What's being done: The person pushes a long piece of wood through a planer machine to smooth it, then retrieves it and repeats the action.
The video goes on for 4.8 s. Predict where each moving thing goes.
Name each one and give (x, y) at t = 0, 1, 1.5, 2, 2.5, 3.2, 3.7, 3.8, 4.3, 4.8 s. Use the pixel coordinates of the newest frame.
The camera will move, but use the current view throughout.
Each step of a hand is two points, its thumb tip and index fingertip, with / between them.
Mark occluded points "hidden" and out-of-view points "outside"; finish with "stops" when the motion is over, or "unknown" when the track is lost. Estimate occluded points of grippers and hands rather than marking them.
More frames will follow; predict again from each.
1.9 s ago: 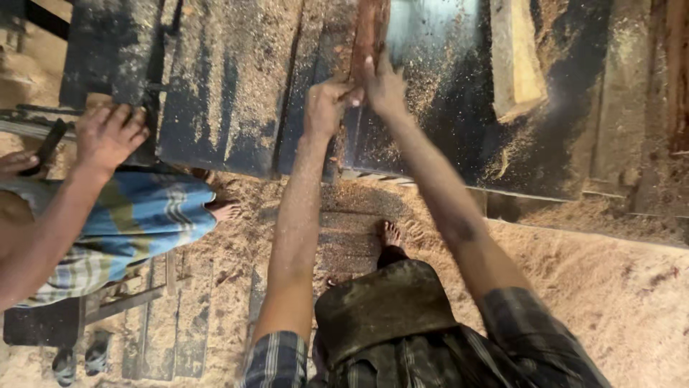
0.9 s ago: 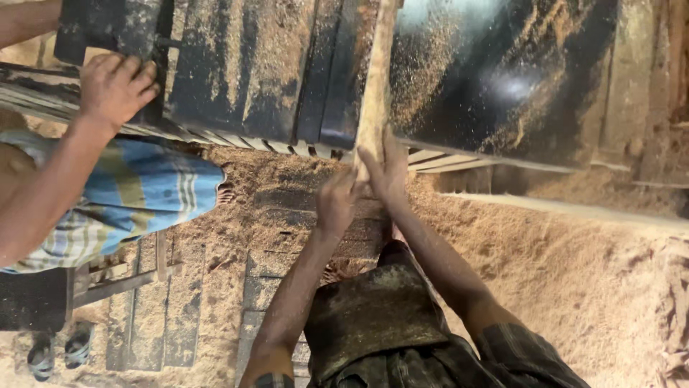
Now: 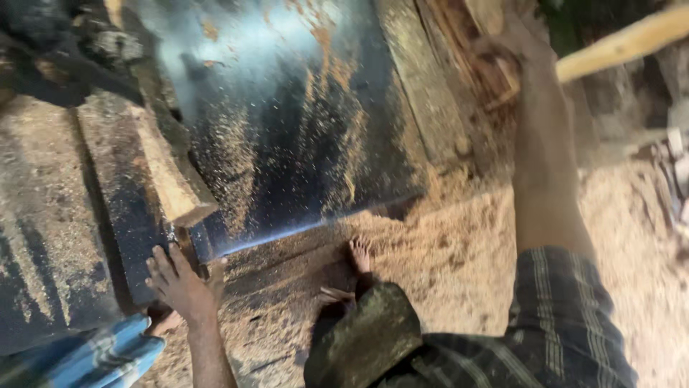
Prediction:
reddish-brown timber slab with bark: (479, 48) (313, 263) (244, 275) (200, 235) (165, 140) (149, 153) hidden hidden hidden (325, 186)
left hand: (223, 259)/(170, 246) (329, 377)/(314, 333) outside/(246, 373) (207, 384)/(197, 337) (101, 201)/(99, 177) (166, 229)/(141, 225) (149, 220)/(125, 214) (153, 228)/(130, 221) (252, 307)/(220, 296) (315, 330)/(298, 293)
right hand: (478, 48)/outside (355, 348)/(366, 295) (301, 351)/(324, 306) (261, 264)/(265, 235) (198, 97)/(202, 87) (214, 171)/(202, 146) (192, 57)/(200, 14) (216, 66)/(228, 22) (258, 40)/outside (326, 212)/(323, 152)

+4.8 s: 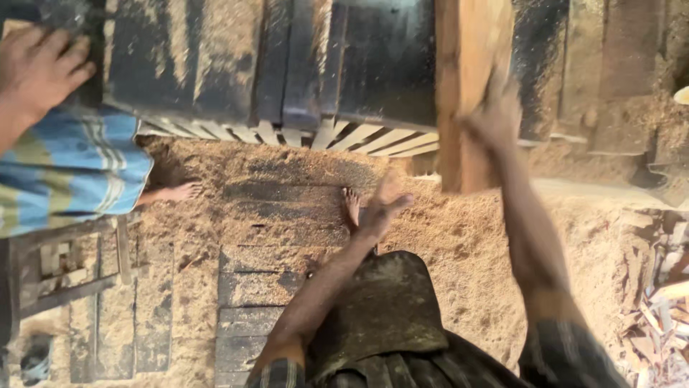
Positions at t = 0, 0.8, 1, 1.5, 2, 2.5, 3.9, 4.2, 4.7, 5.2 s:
reddish-brown timber slab with bark: (472, 92) (373, 96) (379, 54) outside (361, 22) hidden hidden (511, 16) (413, 123) (324, 107)
flat orange sawn plank: hidden outside outside outside (472, 98) (350, 135) (349, 3) (349, 3) hidden hidden
left hand: (411, 198)/(389, 171) (346, 239)/(329, 195) (340, 174)/(332, 138) outside (395, 193)/(377, 147) (328, 259)/(324, 241) (297, 221)/(278, 195) (293, 226)/(276, 209) (367, 233)/(366, 206) (310, 267)/(295, 222)
right hand: (456, 115)/(502, 56) (355, 182)/(383, 143) (389, 102)/(407, 81) outside (434, 137)/(482, 109) (340, 269)/(363, 211) (478, 18)/outside outside (367, 202)/(426, 170) (301, 223)/(351, 163)

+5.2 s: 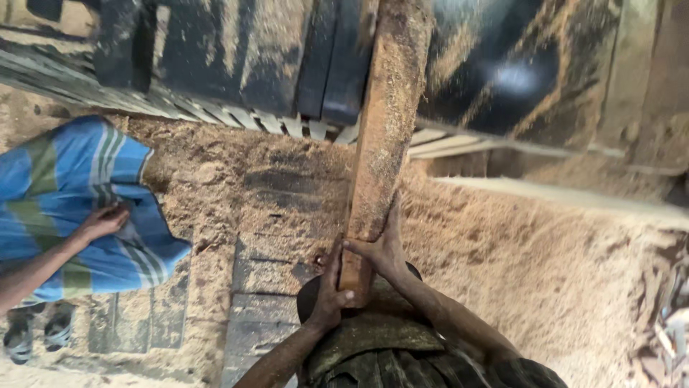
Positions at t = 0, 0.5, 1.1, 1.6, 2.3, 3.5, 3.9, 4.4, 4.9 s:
reddish-brown timber slab with bark: (385, 140) (406, 82) (418, 42) outside hidden (397, 137) (416, 60) (411, 53) (394, 24)
left hand: (351, 291)/(338, 243) (363, 190)/(358, 158) (358, 123)/(356, 93) (352, 5)/outside (373, 76)/(358, 55) (365, 292)/(352, 243) (376, 163)/(375, 137) (363, 95)/(361, 75) (337, 112)/(316, 89)
right hand: (344, 246)/(400, 194) (372, 153)/(427, 115) (412, 129)/(413, 114) (423, 32)/(430, 24) (504, 68)/(521, 56) (347, 242)/(403, 194) (374, 128)/(429, 87) (392, 137)/(399, 114) (531, 72)/(575, 48)

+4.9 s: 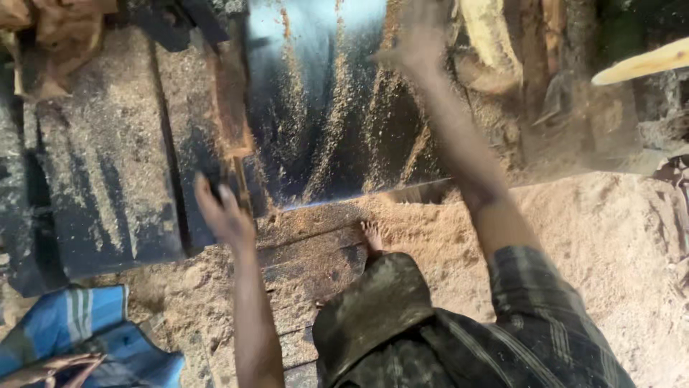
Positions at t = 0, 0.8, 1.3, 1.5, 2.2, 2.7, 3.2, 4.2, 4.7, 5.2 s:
reddish-brown timber slab with bark: (230, 97) hidden hidden hidden hidden hidden (432, 108) (179, 185) (173, 169) (192, 168)
curved pale yellow wood slab: (487, 41) (327, 248) (288, 264) (274, 245) (209, 112) (287, 96) stops
left hand: (221, 188)/(200, 176) (369, 348)/(326, 299) (352, 332)/(305, 285) (347, 318)/(298, 275) (293, 178)/(252, 148) (273, 201)/(225, 174) (311, 206)/(280, 183) (239, 258)/(211, 243) (242, 246)/(231, 228) (222, 207)/(205, 190)
right hand: (372, 68)/(394, 33) (370, 358)/(381, 292) (357, 338)/(360, 278) (354, 327)/(356, 265) (286, 180)/(301, 125) (361, 83)/(369, 46) (417, 143)/(459, 117) (229, 211)/(249, 155) (244, 242)/(251, 204) (324, 88)/(343, 68)

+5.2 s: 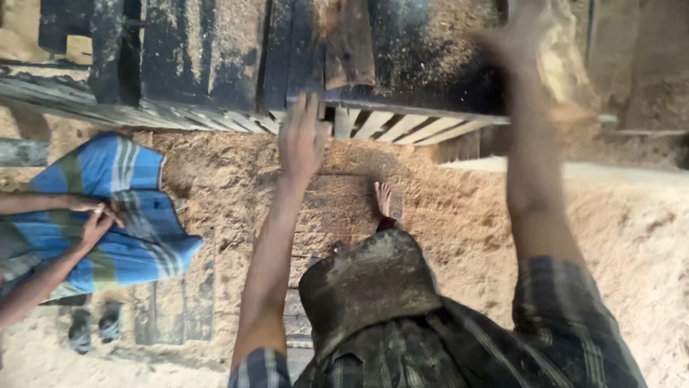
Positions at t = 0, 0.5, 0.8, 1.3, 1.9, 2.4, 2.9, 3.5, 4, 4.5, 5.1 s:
curved pale yellow wood slab: (560, 65) (419, 113) (386, 191) (389, 218) (375, 113) (388, 134) (377, 112) (372, 47) (368, 18) (338, 3) (338, 3)
left hand: (325, 125)/(316, 101) (403, 222)/(385, 202) (364, 314)/(356, 281) (372, 360)/(365, 322) (375, 212)/(358, 198) (392, 247)/(382, 227) (372, 216)/(367, 199) (387, 210)/(360, 171) (409, 142)/(373, 97) (370, 191)/(356, 159) (373, 200)/(368, 172)
right hand: (471, 31)/(501, 15) (393, 202)/(434, 166) (355, 291)/(397, 244) (366, 343)/(402, 288) (362, 185)/(394, 141) (376, 220)/(414, 172) (370, 177)/(397, 143) (383, 161)/(400, 128) (392, 83)/(400, 64) (371, 151)/(376, 120) (536, 81)/(576, 65)

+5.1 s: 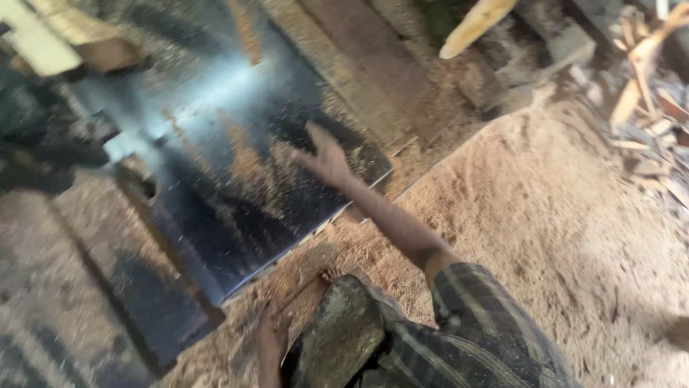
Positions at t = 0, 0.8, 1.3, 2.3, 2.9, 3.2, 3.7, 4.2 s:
curved pale yellow wood slab: (75, 38) (199, 291) (155, 270) (127, 191) hidden hidden hidden hidden
left hand: (292, 308)/(271, 291) (333, 358)/(310, 331) (266, 329)/(253, 314) (176, 234)/(155, 226) (266, 372)/(266, 372) (263, 369)/(262, 374) (273, 369)/(265, 372) outside
right hand: (292, 154)/(311, 122) (294, 358)/(288, 284) (211, 318)/(219, 256) (161, 195)/(157, 175) (278, 222)/(278, 197) (270, 209)/(274, 186) (288, 205)/(292, 187) (341, 271)/(347, 245)

